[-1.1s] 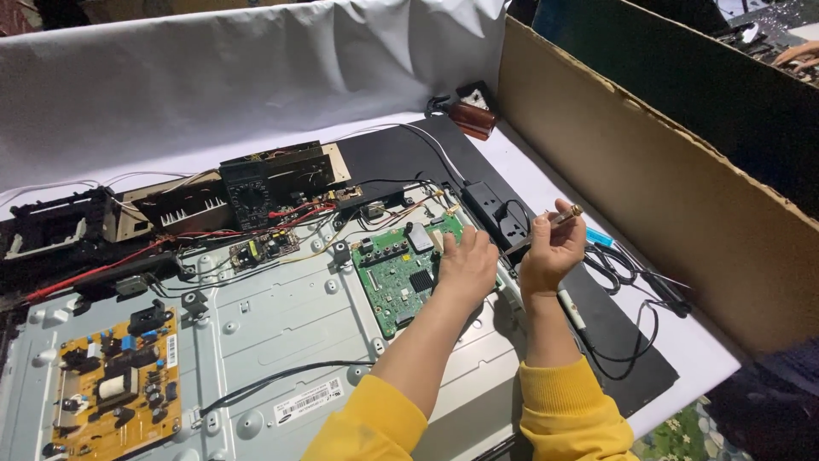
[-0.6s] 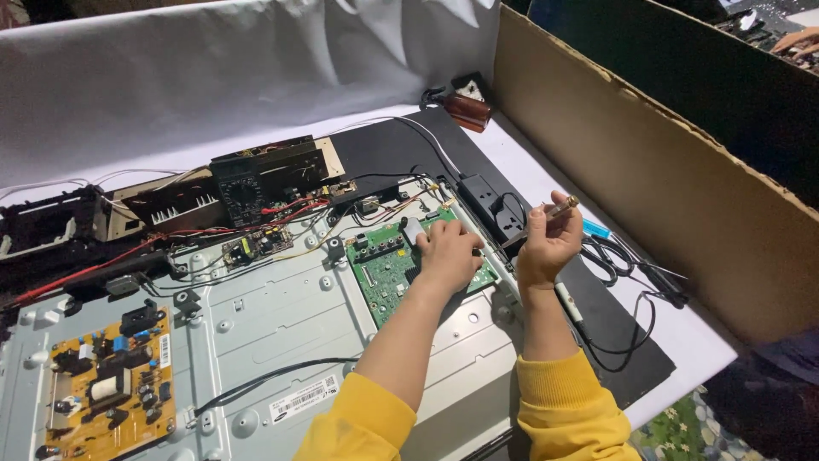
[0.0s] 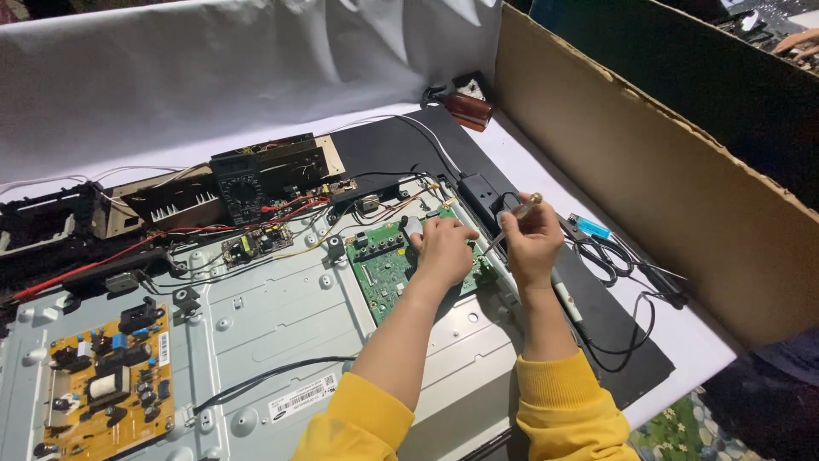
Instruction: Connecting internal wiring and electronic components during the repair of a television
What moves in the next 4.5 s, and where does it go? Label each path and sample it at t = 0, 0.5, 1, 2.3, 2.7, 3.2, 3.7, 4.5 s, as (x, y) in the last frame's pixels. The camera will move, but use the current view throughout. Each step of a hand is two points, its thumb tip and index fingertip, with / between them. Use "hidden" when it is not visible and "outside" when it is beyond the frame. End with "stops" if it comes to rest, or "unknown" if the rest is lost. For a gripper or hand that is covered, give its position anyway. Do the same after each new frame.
left hand: (466, 247)/(476, 243) (468, 250)/(478, 246) (478, 251)/(486, 246) (479, 247)/(478, 252) (479, 259)/(477, 257) (482, 249)/(482, 253) stops
right hand: (504, 212)/(519, 195) (495, 214)/(508, 197) (491, 216)/(513, 188) (508, 213)/(519, 194) (520, 208)/(522, 196) (523, 209)/(523, 197) stops

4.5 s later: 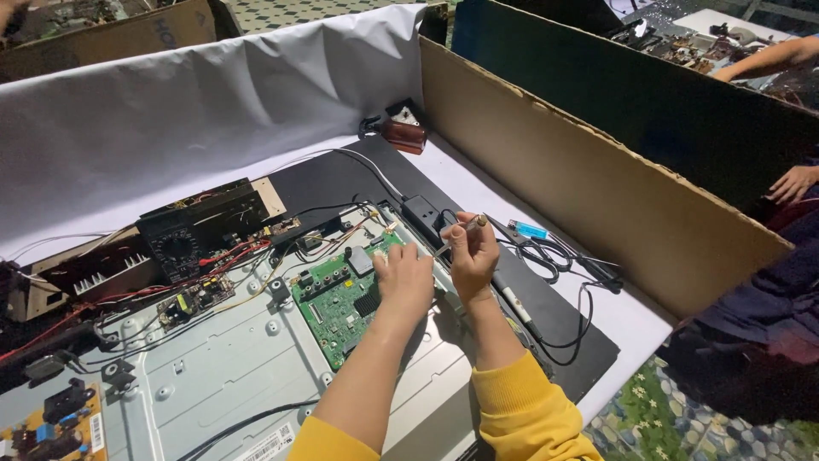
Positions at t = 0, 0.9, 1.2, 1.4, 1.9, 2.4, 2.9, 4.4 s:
left hand: (429, 271)/(425, 273) (427, 268)/(426, 272) (423, 272)/(424, 275) (422, 272)/(423, 277) (422, 273)/(425, 276) (423, 272)/(425, 276) (422, 271)/(424, 275) (424, 320)/(419, 326)

